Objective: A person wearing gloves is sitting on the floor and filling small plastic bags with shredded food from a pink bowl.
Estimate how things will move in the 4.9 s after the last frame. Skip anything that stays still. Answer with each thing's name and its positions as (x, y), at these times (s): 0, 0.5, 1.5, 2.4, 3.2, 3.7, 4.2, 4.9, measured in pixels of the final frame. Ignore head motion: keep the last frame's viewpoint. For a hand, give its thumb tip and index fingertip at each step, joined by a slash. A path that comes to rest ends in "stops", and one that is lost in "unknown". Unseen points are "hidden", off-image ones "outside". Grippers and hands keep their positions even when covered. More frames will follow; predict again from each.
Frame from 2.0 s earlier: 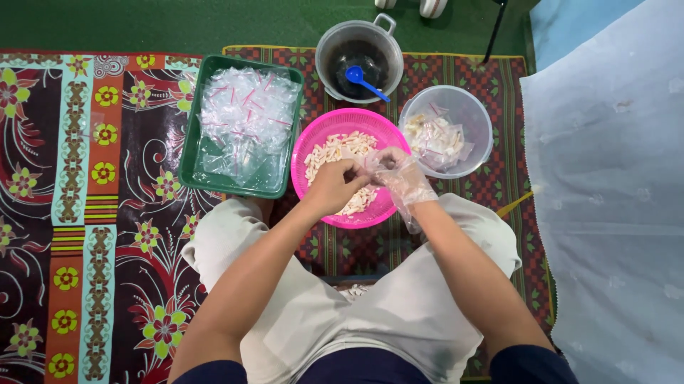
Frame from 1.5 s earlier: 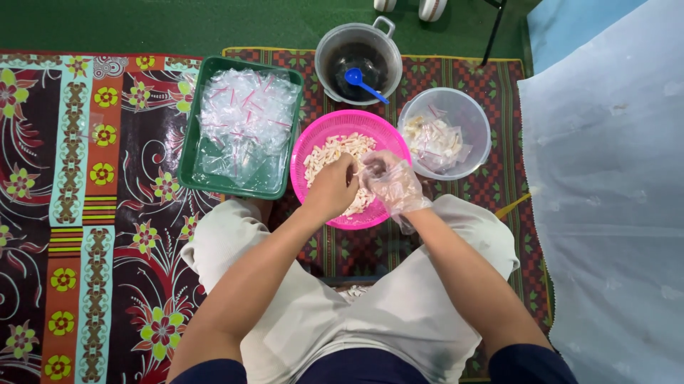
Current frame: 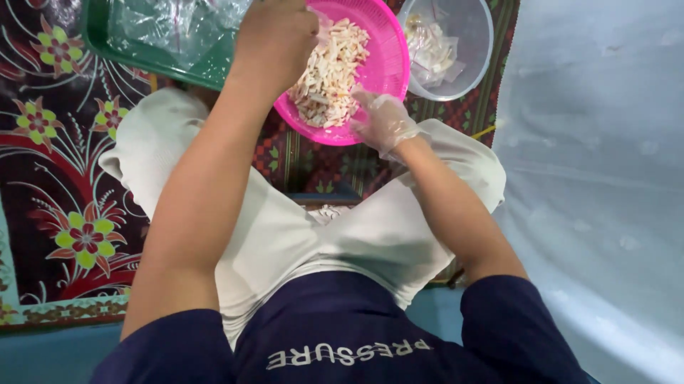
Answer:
small clear zip bag: (320, 30) (299, 4) (320, 23) (326, 31) (342, 55) (349, 59) (353, 57) (356, 63)
handful of pale food strips: hidden hidden hidden (386, 70) (385, 44) (362, 50) (357, 57) (355, 67)
left hand: (312, 39)/(306, 34) (303, 38)/(299, 36) (297, 28)/(307, 24) (321, 30)/(308, 33) (331, 54)/(328, 52) (336, 57)/(336, 54) (338, 58)/(337, 55) (345, 64)/(348, 60)
right hand: (356, 121)/(355, 93) (304, 98)/(302, 34) (311, 91)/(314, 88) (385, 77)/(387, 60) (391, 55)/(389, 27) (378, 61)/(369, 36) (374, 59)/(375, 44) (356, 74)/(358, 54)

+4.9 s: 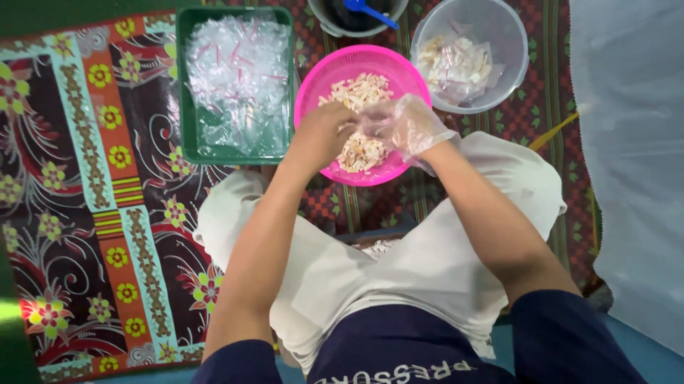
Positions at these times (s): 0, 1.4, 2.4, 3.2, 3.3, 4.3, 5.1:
small clear zip bag: (364, 125) (443, 83) hidden hidden hidden hidden hidden
small clear zip bag: hidden hidden (247, 117) (339, 123) (362, 120) (382, 133) (381, 127)
handful of pale food strips: (364, 128) (443, 85) hidden hidden hidden hidden hidden
left hand: (354, 129)/(356, 126) (319, 135)/(321, 119) (268, 138)/(257, 125) (332, 128)/(336, 105) (357, 133)/(356, 107) (370, 140)/(368, 116) (378, 139)/(376, 137)
right hand: (367, 134)/(365, 116) (448, 86)/(444, 80) (379, 184)/(383, 175) (365, 139)/(374, 89) (377, 125)/(379, 90) (399, 129)/(393, 118) (381, 139)/(384, 118)

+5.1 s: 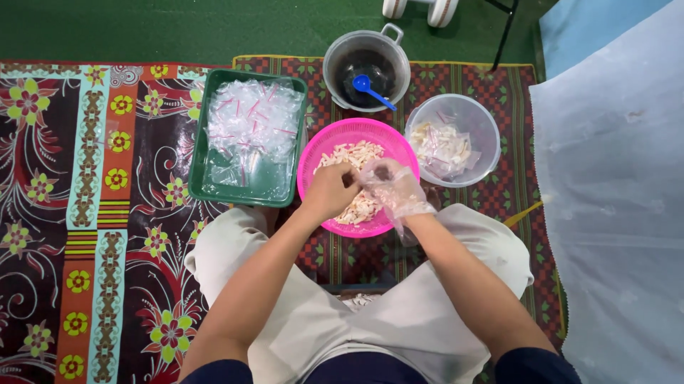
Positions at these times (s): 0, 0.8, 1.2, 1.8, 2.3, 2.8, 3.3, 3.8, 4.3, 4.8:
small clear zip bag: (362, 177) (364, 178) (368, 183) (359, 165) (366, 176) (360, 177) (322, 151) (340, 143) (346, 144) (336, 156)
left hand: (358, 186)/(356, 185) (355, 182)/(350, 181) (347, 190)/(355, 185) (355, 174)/(355, 171) (360, 188)/(355, 188) (348, 179)/(346, 178) (319, 155)/(316, 155) (303, 170)/(299, 169) (305, 177)/(302, 177) (325, 165)/(324, 163)
right hand: (361, 188)/(365, 170) (366, 184)/(370, 176) (372, 184)/(374, 176) (367, 184)/(366, 163) (369, 182)/(369, 168) (369, 182)/(371, 166) (361, 198)/(360, 172) (363, 168)/(370, 146) (364, 160)/(372, 153) (385, 180)/(377, 155)

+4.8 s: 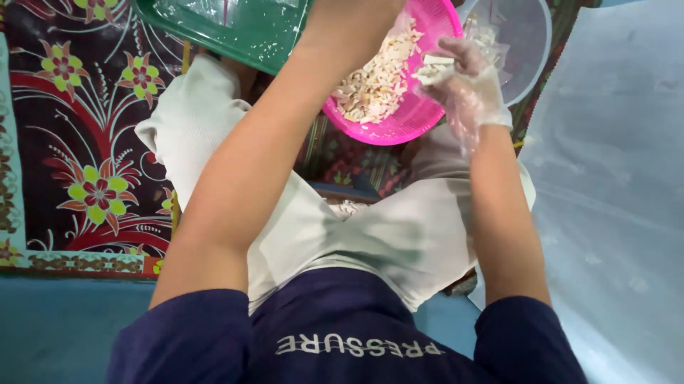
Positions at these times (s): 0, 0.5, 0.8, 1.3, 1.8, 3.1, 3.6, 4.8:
small clear zip bag: (401, 21) (409, 43) (412, 50) stops
handful of pale food strips: (433, 70) (445, 50) (428, 42) (443, 52) (434, 54) (426, 47) (432, 47) (412, 55)
left hand: (381, 29)/(378, 26) (393, 44)/(393, 43) (396, 46)/(395, 47) (388, 54)/(388, 52) (388, 51)/(388, 51) (390, 55)/(392, 54) (386, 52)/(388, 53) (387, 48)/(389, 51)
right hand: (439, 83)/(444, 43) (449, 49)/(453, 27) (434, 57)/(435, 34) (449, 47)/(456, 9) (441, 63)/(451, 25) (417, 56)/(437, 18) (440, 57)/(452, 16) (434, 51)/(437, 25)

